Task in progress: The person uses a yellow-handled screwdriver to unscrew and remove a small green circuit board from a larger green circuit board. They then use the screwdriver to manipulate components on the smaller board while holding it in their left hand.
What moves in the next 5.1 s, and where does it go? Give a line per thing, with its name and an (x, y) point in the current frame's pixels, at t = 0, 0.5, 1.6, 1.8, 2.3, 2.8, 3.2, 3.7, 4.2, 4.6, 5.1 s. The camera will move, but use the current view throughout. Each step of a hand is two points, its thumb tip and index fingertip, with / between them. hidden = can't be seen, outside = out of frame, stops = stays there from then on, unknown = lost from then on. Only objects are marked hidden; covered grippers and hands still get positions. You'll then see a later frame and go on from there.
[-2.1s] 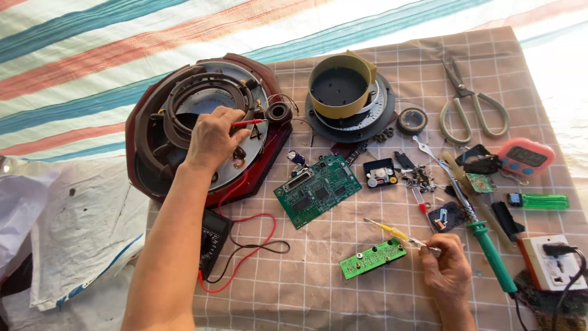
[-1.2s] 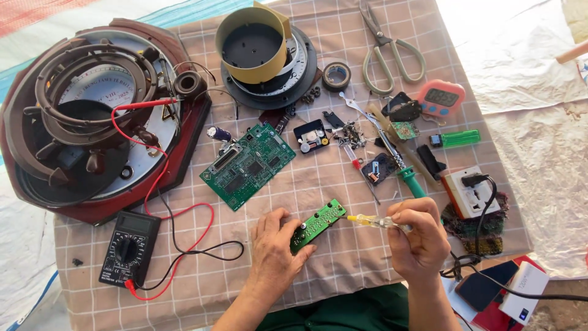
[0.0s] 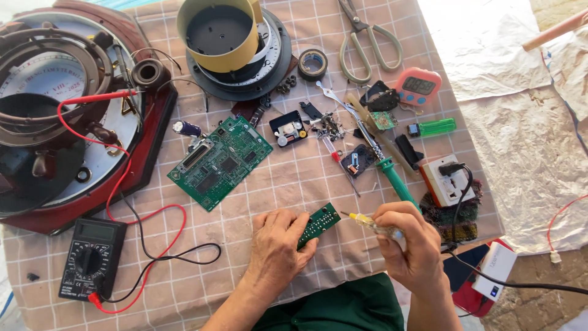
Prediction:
yellow and clear screwdriver: (372, 223) (363, 226) (355, 218) (355, 216) (356, 212) (351, 213) (349, 213) (353, 220) (347, 232) (347, 236) (343, 235)
right hand: (382, 236)/(380, 224) (367, 236)/(366, 221) (366, 225)/(365, 220) (360, 230)/(360, 217) (365, 215)/(363, 216) (361, 215)/(356, 216) (360, 215)/(354, 213) (362, 229)/(359, 214) (359, 244)/(354, 224) (357, 245)/(352, 231) (354, 243)/(346, 230)

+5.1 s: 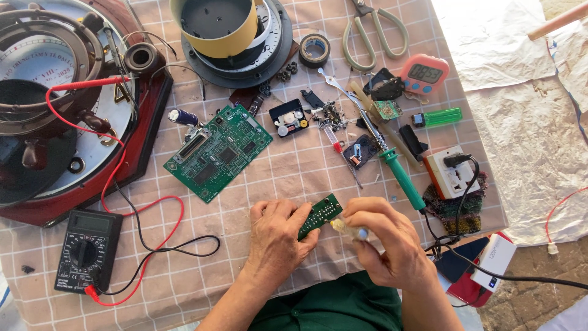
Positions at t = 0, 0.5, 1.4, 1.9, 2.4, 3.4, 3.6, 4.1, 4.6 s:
right hand: (357, 237)/(348, 224) (367, 229)/(360, 225) (366, 225)/(359, 225) (363, 222)/(355, 224) (365, 222)/(355, 225) (365, 222)/(356, 223) (360, 228)/(349, 230) (363, 231)/(354, 228) (363, 233)/(346, 234)

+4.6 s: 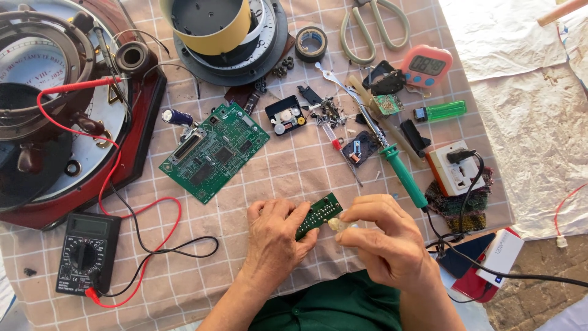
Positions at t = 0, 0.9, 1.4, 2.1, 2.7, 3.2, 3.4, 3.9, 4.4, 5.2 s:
yellow and clear screwdriver: (339, 226) (336, 229) (334, 233) (359, 237) (369, 257) (314, 234) (298, 231) (305, 227) (300, 228) (311, 236)
small narrow green circuit board: (315, 217) (315, 217) (314, 217) (315, 217) (309, 218) (305, 215) (304, 212) (300, 211) (301, 210) (303, 215)
left hand: (315, 230)/(310, 209) (314, 230)/(309, 208) (313, 229)/(310, 207) (311, 227)/(308, 207) (296, 245)/(291, 212) (299, 235)/(290, 210) (293, 231)/(291, 209) stops
right hand: (359, 237)/(342, 238) (352, 238)/(337, 241) (346, 252)/(336, 242) (339, 218)/(327, 187) (335, 216)/(325, 191) (331, 242)/(323, 241) (312, 245)/(306, 247) (305, 247)/(299, 248) (299, 246)/(291, 247) (323, 249)/(327, 237)

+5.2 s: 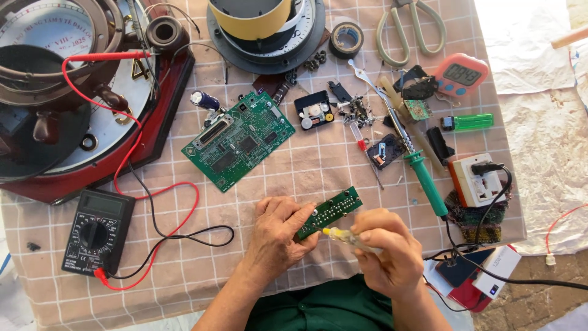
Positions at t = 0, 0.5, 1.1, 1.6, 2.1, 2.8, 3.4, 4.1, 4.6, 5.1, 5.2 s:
yellow and clear screwdriver: (345, 236) (344, 235) (328, 248) (333, 245) (338, 243) (339, 241) (334, 237) (342, 235) (340, 243) (328, 241) (334, 242)
right hand: (359, 251)/(363, 239) (351, 244)/(348, 234) (342, 260)/(326, 245) (344, 259)/(323, 257) (327, 265)/(340, 242) (331, 260)/(337, 242) (324, 251)/(331, 228) (337, 254)/(336, 232) (330, 262)/(331, 236) (328, 247)/(325, 235) (334, 255)/(333, 243)

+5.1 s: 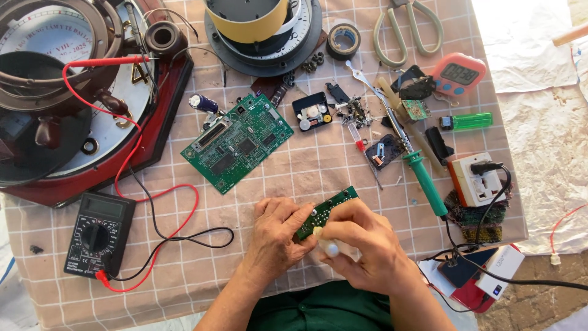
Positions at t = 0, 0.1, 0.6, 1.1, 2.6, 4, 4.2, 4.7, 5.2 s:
yellow and clear screwdriver: (324, 241) (330, 243) (339, 252) (342, 251) (333, 240) (340, 249) (333, 250) (332, 246) (330, 247)
left hand: (312, 230)/(313, 205) (312, 231)/(313, 205) (317, 229)/(313, 205) (318, 228)/(314, 209) (316, 230)/(314, 206) (320, 230)/(313, 207) (316, 229)/(313, 206) (319, 229)/(312, 207) (323, 232)/(313, 207)
right hand: (325, 247)/(322, 235) (331, 255)/(329, 243) (328, 262)/(312, 241) (328, 271)/(319, 239) (322, 244)/(329, 237) (337, 256)/(322, 241) (342, 254)/(331, 256) (344, 265)/(329, 260) (348, 268)/(326, 261)

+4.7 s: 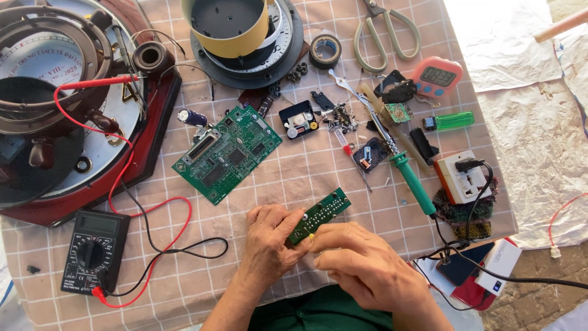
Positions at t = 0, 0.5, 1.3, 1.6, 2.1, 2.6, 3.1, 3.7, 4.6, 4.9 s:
yellow and clear screwdriver: (318, 249) (316, 250) (318, 253) (316, 254) (320, 254) (362, 236) (360, 230) (357, 225) (350, 224) (349, 218)
right hand: (331, 267)/(316, 263) (333, 270)/(313, 264) (328, 261)/(316, 262) (315, 257)/(312, 258) (326, 248)/(316, 252) (369, 253)/(375, 236) (367, 243)/(372, 229) (364, 238)/(368, 224) (348, 237)/(355, 224) (355, 233)/(353, 215)

